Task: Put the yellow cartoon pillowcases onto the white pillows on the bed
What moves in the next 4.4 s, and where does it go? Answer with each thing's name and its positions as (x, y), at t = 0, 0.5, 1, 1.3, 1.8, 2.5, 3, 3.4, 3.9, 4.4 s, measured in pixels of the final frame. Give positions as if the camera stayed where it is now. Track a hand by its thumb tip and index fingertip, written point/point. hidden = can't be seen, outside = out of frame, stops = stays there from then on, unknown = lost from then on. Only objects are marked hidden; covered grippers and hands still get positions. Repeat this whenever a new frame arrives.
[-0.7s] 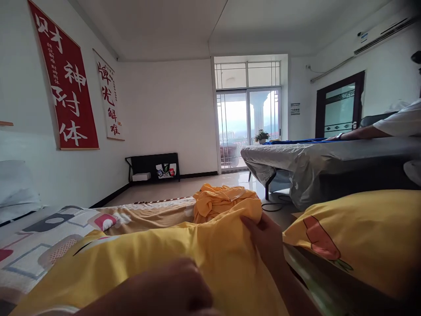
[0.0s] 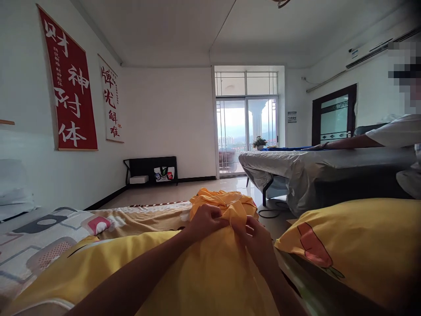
pillow in yellow cartoon pillowcase: (171, 272) (171, 277) (169, 278) (165, 278) (166, 279) (165, 280) (165, 282) (168, 279) (159, 269) (151, 255)
left hand: (230, 222)/(214, 224) (224, 216)/(216, 223) (228, 229)/(223, 225) (226, 231)/(220, 227) (222, 244)/(221, 250) (220, 258)/(214, 261) (217, 243)/(208, 242) (233, 231)/(215, 231) (202, 183)/(196, 188) (178, 143)/(166, 146)
right hand: (231, 224)/(234, 227) (235, 241)/(240, 247) (228, 227)/(236, 239) (231, 224)/(233, 230) (234, 226)/(232, 223) (229, 230)/(229, 226) (224, 232)/(227, 230) (226, 233)/(228, 228) (213, 240)/(214, 248) (226, 231)/(229, 248)

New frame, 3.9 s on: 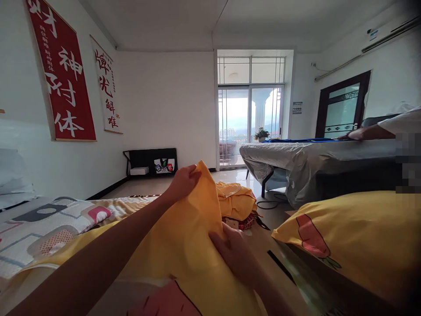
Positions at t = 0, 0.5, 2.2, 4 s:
pillow in yellow cartoon pillowcase: (155, 259) (143, 246) (88, 266) (106, 295)
left hand: (200, 174)/(193, 179) (173, 130)/(160, 132) (129, 127)/(96, 127) (75, 293)/(91, 272)
right hand: (210, 231)/(211, 239) (224, 222)/(226, 239) (222, 281)/(227, 284) outside

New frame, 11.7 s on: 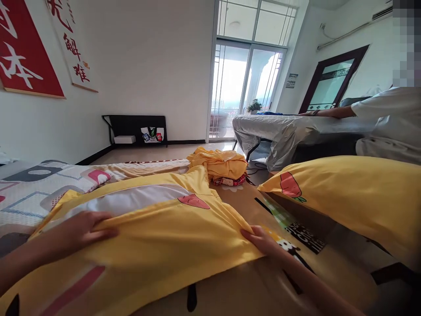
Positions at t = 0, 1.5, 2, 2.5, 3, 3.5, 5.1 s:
pillow in yellow cartoon pillowcase: (138, 241) (140, 249) (143, 247) (145, 248) (139, 256) (128, 258) (84, 225)
right hand: (236, 234)/(237, 243) (227, 225)/(228, 232) (183, 163)/(186, 151) (181, 187)/(179, 191) (186, 209)/(180, 210) (182, 245)/(169, 236) (166, 247)/(169, 253)

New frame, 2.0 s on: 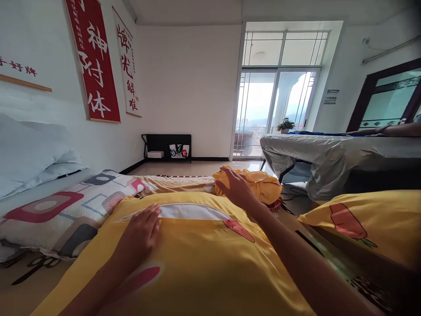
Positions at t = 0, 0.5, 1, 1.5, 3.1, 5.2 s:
pillow in yellow cartoon pillowcase: (181, 259) (177, 262) (172, 268) (172, 266) (150, 225) (166, 242)
left hand: (157, 221)/(162, 212) (182, 237)/(182, 237) (174, 212)/(174, 220) (156, 192)/(155, 210) (173, 142)/(163, 157) (196, 238)/(194, 242)
right hand: (217, 182)/(219, 171) (211, 204)/(209, 209) (216, 228)/(210, 228) (219, 265)/(207, 252) (203, 264)/(206, 271) unknown

